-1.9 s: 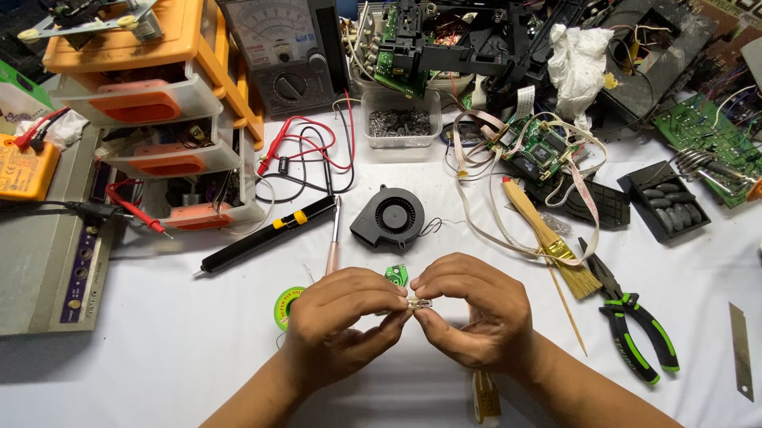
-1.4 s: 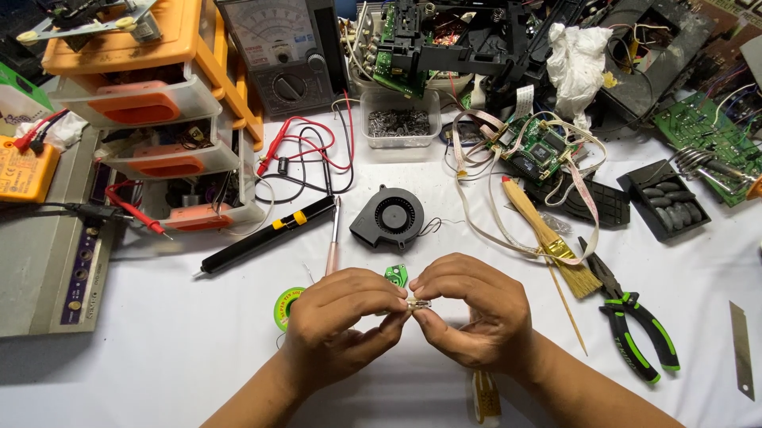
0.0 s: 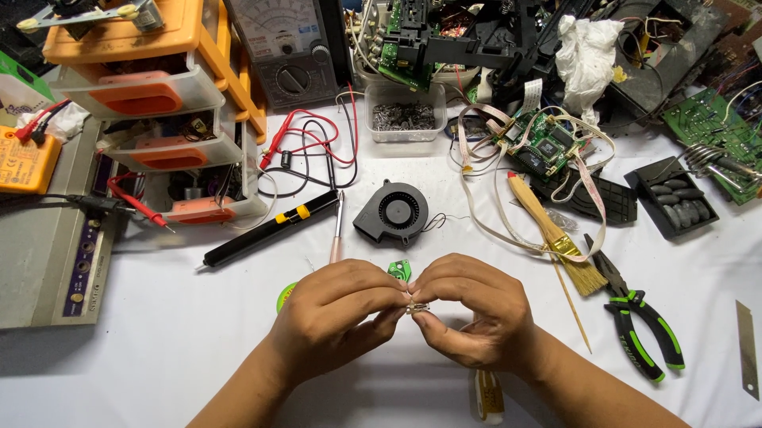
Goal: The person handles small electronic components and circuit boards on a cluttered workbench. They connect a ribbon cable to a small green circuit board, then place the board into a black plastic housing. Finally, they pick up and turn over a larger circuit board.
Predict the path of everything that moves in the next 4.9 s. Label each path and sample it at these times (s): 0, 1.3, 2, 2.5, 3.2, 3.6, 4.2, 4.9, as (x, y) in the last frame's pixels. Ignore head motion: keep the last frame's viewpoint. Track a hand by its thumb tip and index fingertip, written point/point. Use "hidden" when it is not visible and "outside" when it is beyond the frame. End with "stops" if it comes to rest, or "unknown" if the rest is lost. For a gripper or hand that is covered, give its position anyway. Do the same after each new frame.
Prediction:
tiny metal and white electronic component: (417, 308) (403, 271) (405, 267) hidden hidden hidden hidden hidden
small green circuit board with brown back: (400, 271) (400, 271) (400, 271) (400, 271) (400, 271) (400, 271) (392, 288) (397, 268)
left hand: (401, 302)/(406, 297) (391, 286)/(393, 278) (238, 206)/(240, 170) (305, 252)/(315, 237) (359, 312)/(352, 325) (351, 306)/(333, 328) (400, 317)/(367, 290) (387, 294)/(388, 254)
right hand: (414, 311)/(413, 299) (406, 282)/(406, 277) (434, 248)/(429, 241) (416, 257)/(420, 257) (225, 178)/(236, 179) (235, 164)/(270, 172) (452, 240)/(430, 225) (433, 259)/(420, 232)

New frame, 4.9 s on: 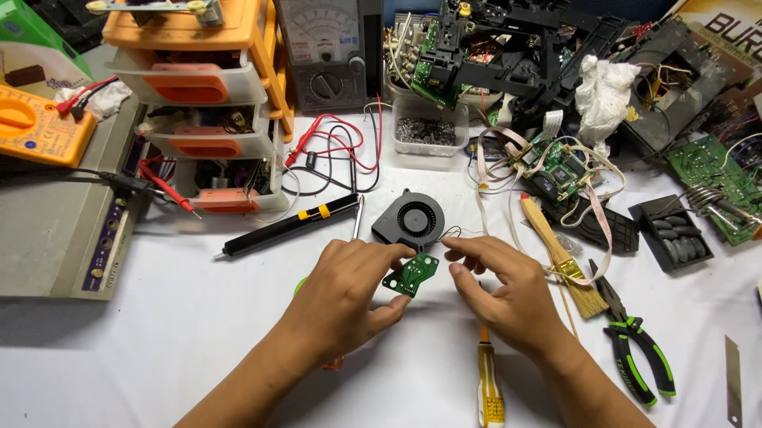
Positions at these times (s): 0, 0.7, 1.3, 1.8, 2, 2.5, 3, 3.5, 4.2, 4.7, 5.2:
small green circuit board with brown back: (411, 275) (425, 274) (423, 280) (383, 264) (346, 238) (369, 245) (373, 250) (381, 256) (384, 261) stops
larger green circuit board with ribbon cables: (556, 170) (556, 170) (556, 170) (556, 170) (556, 170) (556, 170) (556, 170) (556, 170) (557, 188) (552, 193) (561, 190)
left hand: (404, 298)/(410, 259) (404, 284)/(413, 264) (415, 303)/(426, 271) (390, 296)/(393, 242) (356, 262)/(353, 212) (387, 277)/(378, 226) (387, 278)/(378, 228) (389, 278)/(388, 238) (390, 280)/(394, 244) stops
right hand: (452, 268)/(442, 241) (448, 272)/(444, 270) (449, 272)/(439, 272) (459, 262)/(453, 243) (512, 231)/(512, 210) (592, 222)/(572, 196) (666, 176)/(670, 143) (619, 269)/(619, 241) (598, 246)/(597, 220) (574, 312)/(577, 262) (685, 281)/(686, 254)

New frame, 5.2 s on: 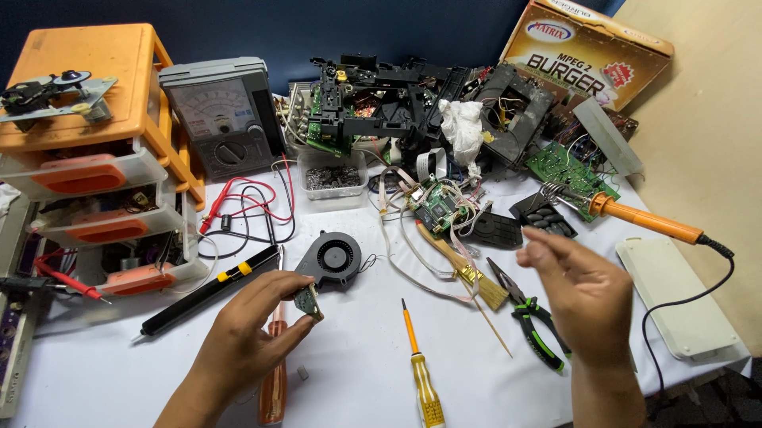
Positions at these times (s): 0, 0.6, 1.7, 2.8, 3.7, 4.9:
small green circuit board with brown back: (308, 302) (311, 300) (328, 307) (346, 309) (352, 308) (353, 305)
left hand: (312, 319)/(312, 283) (314, 315)/(314, 281) (323, 315)/(333, 286) (371, 327)/(346, 293) (368, 317)/(347, 291) (372, 322)/(353, 287)
right hand: (532, 256)/(529, 236) (452, 265)/(441, 249) (388, 259)/(379, 244) (373, 297)/(370, 282) stops

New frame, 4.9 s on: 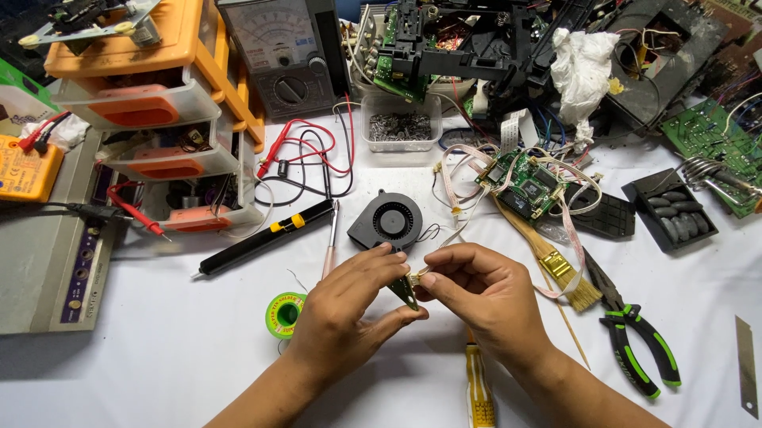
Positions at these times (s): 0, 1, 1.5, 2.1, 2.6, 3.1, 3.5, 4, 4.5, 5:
small green circuit board with brown back: (405, 291) (337, 258) (345, 259) (346, 266) (351, 272) (358, 278) (382, 285) (389, 283) stops
larger green circuit board with ribbon cables: (524, 184) (524, 184) (524, 184) (524, 184) (524, 184) (518, 184) (514, 197) stops
left hand: (426, 314)/(408, 271) (363, 275)/(337, 242) (369, 278)/(344, 242) (371, 285)/(346, 248) (374, 292)/(351, 255) (386, 299)/(358, 261) (409, 305)/(377, 267) (409, 297)/(383, 269) stops
right hand: (426, 281)/(426, 263) (551, 204)/(548, 187) (608, 180)/(616, 151) (458, 181)/(451, 159) (448, 176)/(439, 148) (433, 231)/(427, 206) (408, 268)/(414, 250) (406, 272)/(410, 260) (404, 276)/(409, 268) (405, 281)/(411, 258)

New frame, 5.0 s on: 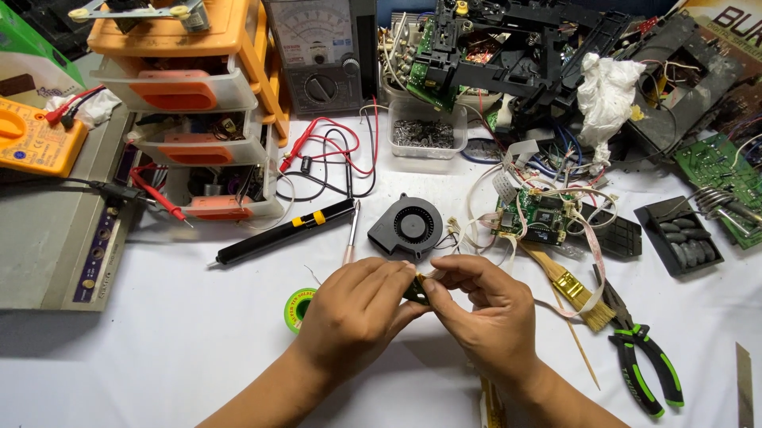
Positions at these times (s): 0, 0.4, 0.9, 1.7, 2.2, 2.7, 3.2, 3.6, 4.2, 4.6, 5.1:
small green circuit board with brown back: (417, 291) (421, 293) (417, 282) (403, 257) (413, 258) (395, 270) (393, 281) (393, 284) (394, 288) (391, 274) (388, 274)
left hand: (432, 300)/(412, 273) (428, 297)/(414, 272) (428, 288)/(411, 265) (387, 268)/(396, 273) (414, 291)/(411, 272) (406, 281)/(410, 247) (409, 293)/(415, 269) (408, 296)/(414, 276) (409, 298)/(415, 285) (404, 287)/(413, 248) (400, 301)/(407, 260)
right hand: (428, 287)/(435, 264) (427, 289)/(435, 259) (430, 286)/(438, 254) (427, 284)/(425, 265) (431, 281)/(436, 274) (425, 285)/(435, 287) (422, 297)/(432, 295) (422, 301)/(427, 298) (422, 307)/(426, 302) (424, 290)/(429, 283) (542, 238)/(561, 169)

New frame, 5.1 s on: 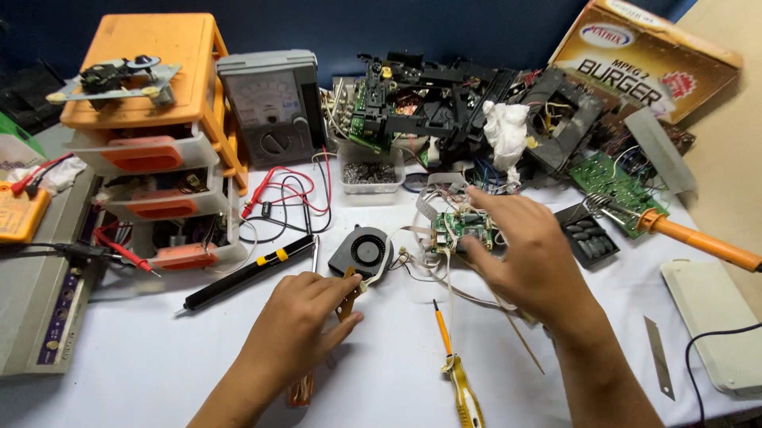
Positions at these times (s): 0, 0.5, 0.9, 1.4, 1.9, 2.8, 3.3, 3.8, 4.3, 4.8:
small green circuit board with brown back: (348, 297) (344, 287) (335, 286) (354, 302) stops
larger green circuit board with ribbon cables: (462, 231) (444, 224) (469, 214) (436, 251) (432, 260) (440, 274) stops
black plastic housing frame: (419, 100) (419, 100) (419, 100) (419, 100) (419, 100) (419, 100) (438, 101) (440, 59) (442, 121) (351, 328)
left hand: (359, 318)/(361, 280) (348, 305)/(348, 261) (341, 306)/(338, 253) (348, 320)/(345, 276) (308, 286)/(320, 261) (316, 272)/(327, 242) (426, 117)/(441, 92) (408, 72)/(420, 69) (411, 150)/(409, 165) (315, 369)/(326, 371)
right hand: (464, 245)/(468, 189) (463, 250)/(420, 200) (474, 243)/(449, 170) (430, 282)/(442, 213) (413, 291)/(440, 217) (463, 250)/(465, 218) (460, 260)/(460, 229) (458, 264)/(458, 237) (467, 251)/(470, 230) (448, 258)/(449, 231)

